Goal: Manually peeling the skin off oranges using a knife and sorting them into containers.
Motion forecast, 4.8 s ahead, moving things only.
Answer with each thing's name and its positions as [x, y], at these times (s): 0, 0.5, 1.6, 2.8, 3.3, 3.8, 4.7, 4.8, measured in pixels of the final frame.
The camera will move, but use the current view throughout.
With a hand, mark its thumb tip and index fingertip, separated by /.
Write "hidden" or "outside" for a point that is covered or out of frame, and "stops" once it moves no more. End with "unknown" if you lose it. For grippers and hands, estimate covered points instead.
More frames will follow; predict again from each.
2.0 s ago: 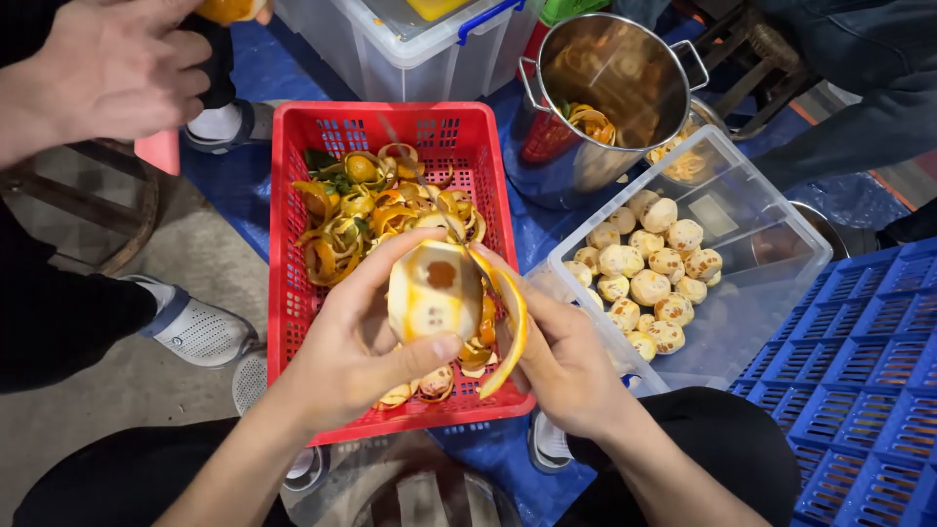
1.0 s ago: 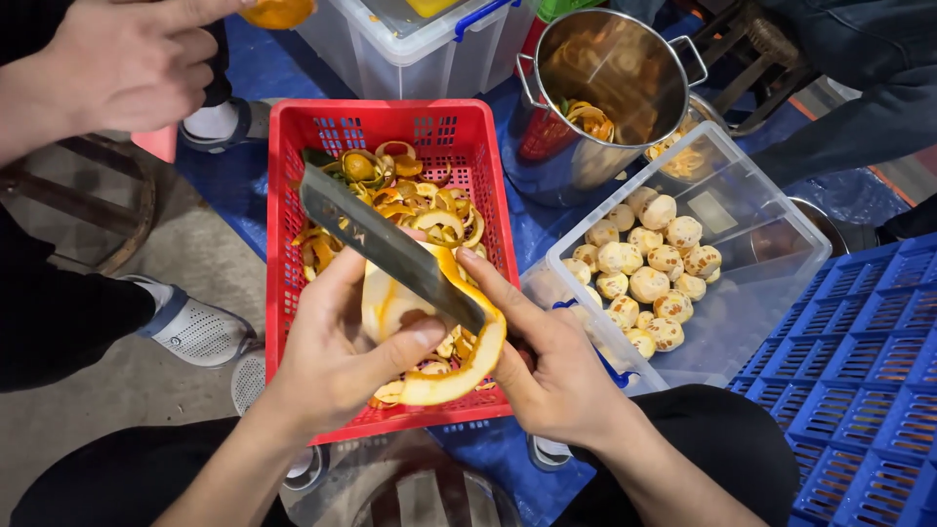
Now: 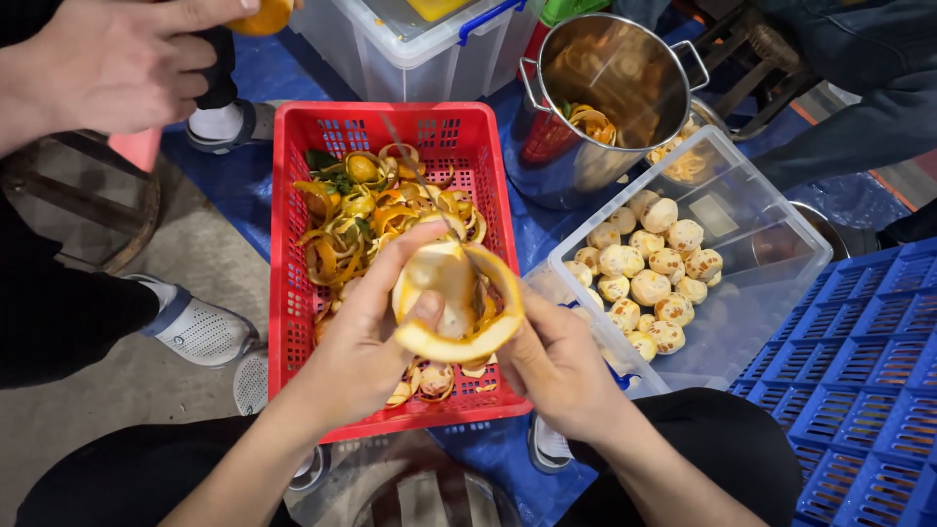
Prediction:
partly peeled orange: [436, 290] [422, 290] [426, 304] [400, 254] [405, 258] [412, 281] [387, 268] [388, 265]
wide-bladed knife with red handle: [477, 285] [415, 285] [424, 262] [417, 258] [411, 256] [417, 235] [483, 230] [495, 224]
left hand: [433, 300]/[447, 234] [428, 319]/[439, 248] [453, 346]/[437, 277] [404, 277]/[412, 223] [425, 292]/[407, 229] [409, 301]/[428, 243] [332, 243]/[410, 235] [334, 238]/[409, 233]
right hand: [504, 321]/[476, 261] [492, 348]/[472, 260] [489, 340]/[479, 258] [475, 334]/[466, 250] [463, 330]/[465, 242] [472, 316]/[478, 230] [524, 282]/[489, 221] [535, 278]/[497, 218]

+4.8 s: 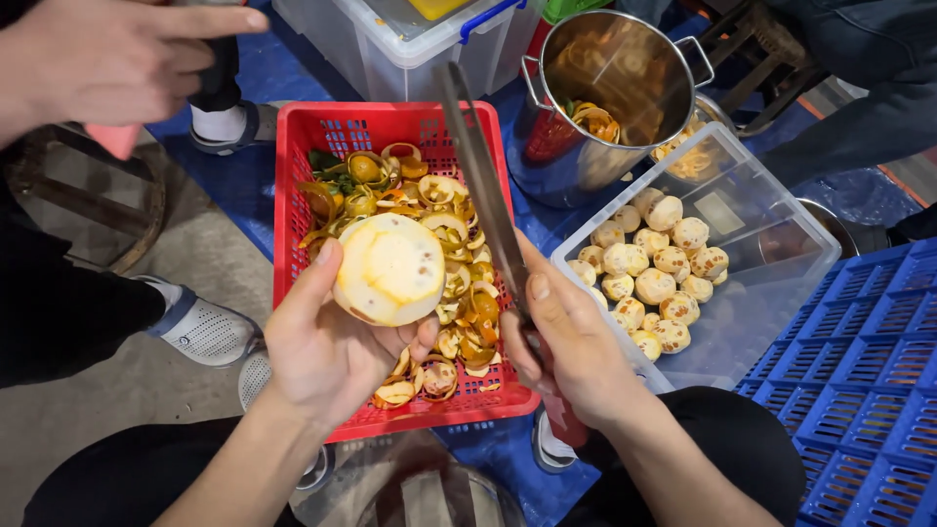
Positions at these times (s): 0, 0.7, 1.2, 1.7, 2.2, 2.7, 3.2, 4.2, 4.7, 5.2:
partly peeled orange: [388, 269] [399, 284] [370, 274] [418, 291] [389, 296] [400, 326] [410, 354] [402, 278] [402, 293] [396, 300]
wide-bladed knife with red handle: [495, 227] [468, 226] [426, 264] [395, 280] [399, 291] [362, 347] [360, 365] [475, 241] [400, 275] [396, 289]
left hand: [333, 243]/[409, 237] [344, 284]/[421, 258] [293, 229]/[403, 252] [370, 279]/[431, 250] [330, 260]/[409, 237] [387, 250]/[435, 283] [415, 277]/[435, 313] [345, 251]/[446, 276] [353, 270]/[434, 287] [341, 253]/[425, 255]
right hand: [535, 282]/[497, 222] [505, 298]/[486, 234] [481, 331]/[480, 247] [453, 341]/[469, 244] [460, 348]/[466, 253] [452, 386]/[445, 279] [452, 386]/[433, 293] [516, 310]/[490, 227] [468, 340]/[472, 247] [470, 356]/[468, 254]

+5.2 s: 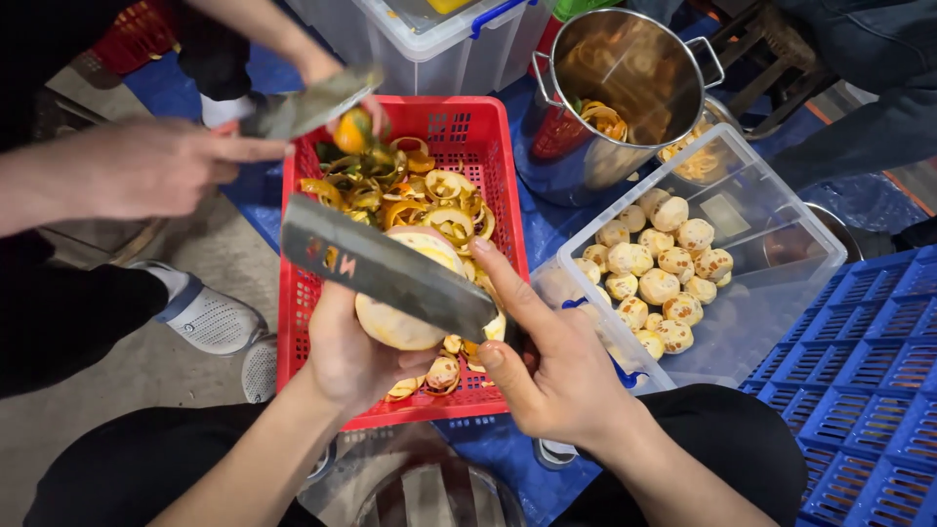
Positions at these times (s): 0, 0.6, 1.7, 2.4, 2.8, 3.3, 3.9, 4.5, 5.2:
partly peeled orange: [408, 290] [410, 310] [436, 370] [382, 226] [393, 240] [420, 260] [432, 275] [437, 288] [447, 262]
wide-bladed knife with red handle: [410, 278] [384, 330] [424, 274] [477, 240] [474, 223] [483, 214] [416, 280] [424, 283] [481, 218]
left hand: [355, 241]/[438, 246] [388, 232]/[447, 298] [431, 288]/[433, 378] [362, 217]/[387, 198] [399, 245]/[401, 212] [470, 300]/[399, 216] [476, 319]/[410, 228] [480, 340]/[436, 232] [464, 311]/[429, 228]
right hand: [483, 346]/[482, 246] [475, 368]/[468, 263] [502, 339]/[468, 267] [475, 299]/[486, 238] [499, 282]/[484, 236] [530, 289]/[497, 235] [473, 343]/[491, 241] [487, 344]/[493, 246] [521, 289]/[496, 232]

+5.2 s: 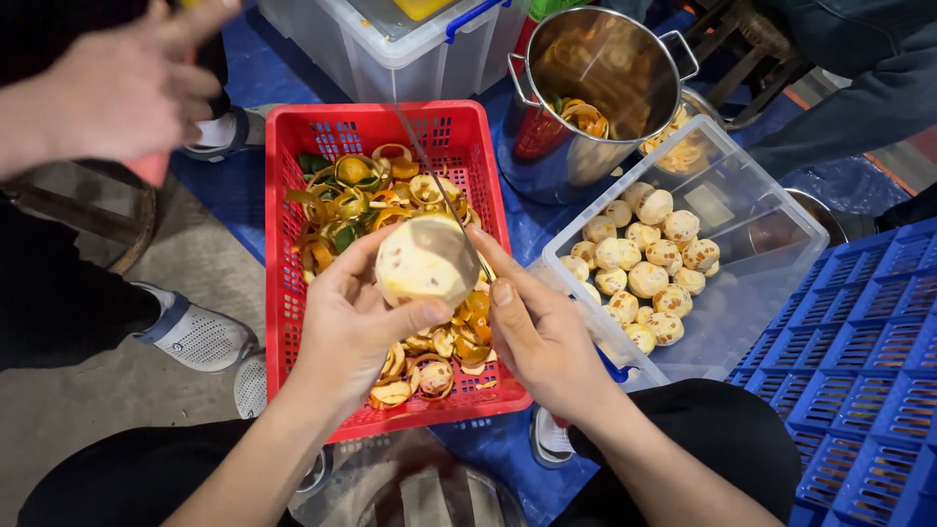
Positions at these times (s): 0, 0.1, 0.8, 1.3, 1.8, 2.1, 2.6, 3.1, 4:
partly peeled orange: [426, 265] [424, 258] [411, 263] [405, 258] [380, 246] [378, 244] [400, 261] [405, 270] [424, 333]
wide-bladed knife with red handle: [457, 220] [463, 223] [394, 263] [391, 260] [459, 203] [453, 215] [417, 243] [417, 243] [406, 298]
left hand: [444, 313]/[408, 231] [431, 296]/[405, 215] [408, 273]/[415, 254] [386, 264]/[415, 236] [341, 225]/[400, 218] [341, 228]/[387, 213] [396, 273]/[426, 236] [403, 292]/[425, 264] [417, 383]/[438, 293]
right hand: [498, 289]/[473, 233] [497, 286]/[473, 231] [449, 328]/[462, 237] [453, 324]/[467, 236] [491, 287]/[480, 222] [492, 281]/[473, 224] [469, 318]/[463, 233] [475, 324]/[470, 235] [511, 366]/[457, 270]

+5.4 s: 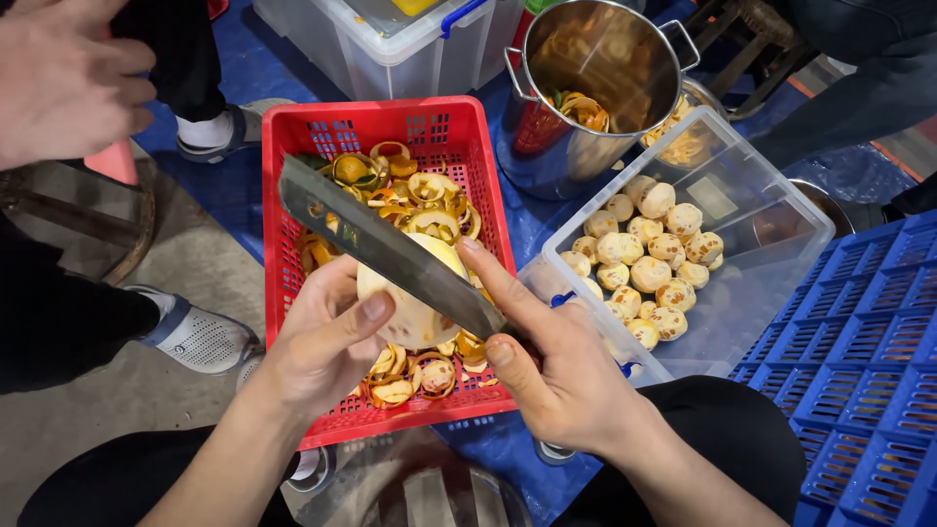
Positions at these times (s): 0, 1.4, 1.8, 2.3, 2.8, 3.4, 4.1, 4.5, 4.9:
partly peeled orange: [413, 291] [389, 254] [398, 264] [410, 292] [409, 257] [330, 185] [290, 182] [341, 199] [354, 198]
wide-bladed knife with red handle: [410, 266] [454, 233] [409, 255] [412, 247] [447, 201] [460, 224] [365, 194] [417, 184] [360, 221]
left hand: [388, 298]/[418, 286] [380, 259]/[400, 224] [390, 271]/[407, 248] [404, 306]/[438, 270] [413, 254]/[422, 233] [307, 159]/[336, 160] [226, 155]/[305, 152] [289, 183]/[344, 160] [323, 200]/[366, 184]
right hand: [493, 342]/[471, 246] [493, 295]/[477, 222] [470, 317]/[462, 232] [476, 322]/[461, 241] [484, 268]/[469, 214] [458, 206]/[443, 186] [409, 246]/[409, 173] [438, 230]/[424, 167] [410, 278]/[419, 181]

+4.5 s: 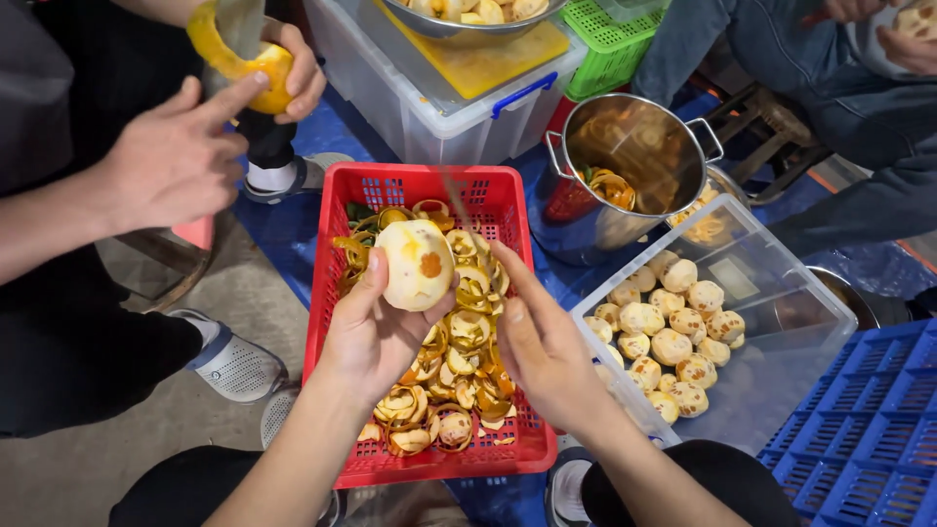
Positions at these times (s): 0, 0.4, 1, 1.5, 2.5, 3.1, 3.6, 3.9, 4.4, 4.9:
partly peeled orange: [414, 265] [425, 265] [438, 282] [443, 297] [421, 282] [428, 289] [439, 299] [462, 322] [487, 379] [429, 297]
wide-bladed knife with red handle: [488, 263] [437, 291] [430, 283] [450, 275] [508, 275] [489, 278] [465, 292] [464, 290] [482, 278] [493, 257]
left hand: [378, 251]/[418, 231] [402, 266]/[435, 253] [420, 284]/[451, 272] [409, 299]/[466, 276] [407, 292]/[441, 248] [428, 319]/[433, 248] [428, 313]/[456, 269] [454, 339]/[475, 286] [479, 414]/[509, 329] [418, 315]/[447, 260]
right hand: [506, 306]/[491, 247] [477, 344]/[488, 260] [475, 345]/[490, 260] [500, 350]/[493, 268] [529, 323]/[509, 282] [535, 331]/[511, 265] [524, 353]/[502, 275] [521, 355]/[505, 274] [536, 346]/[499, 283] [532, 326]/[520, 288]

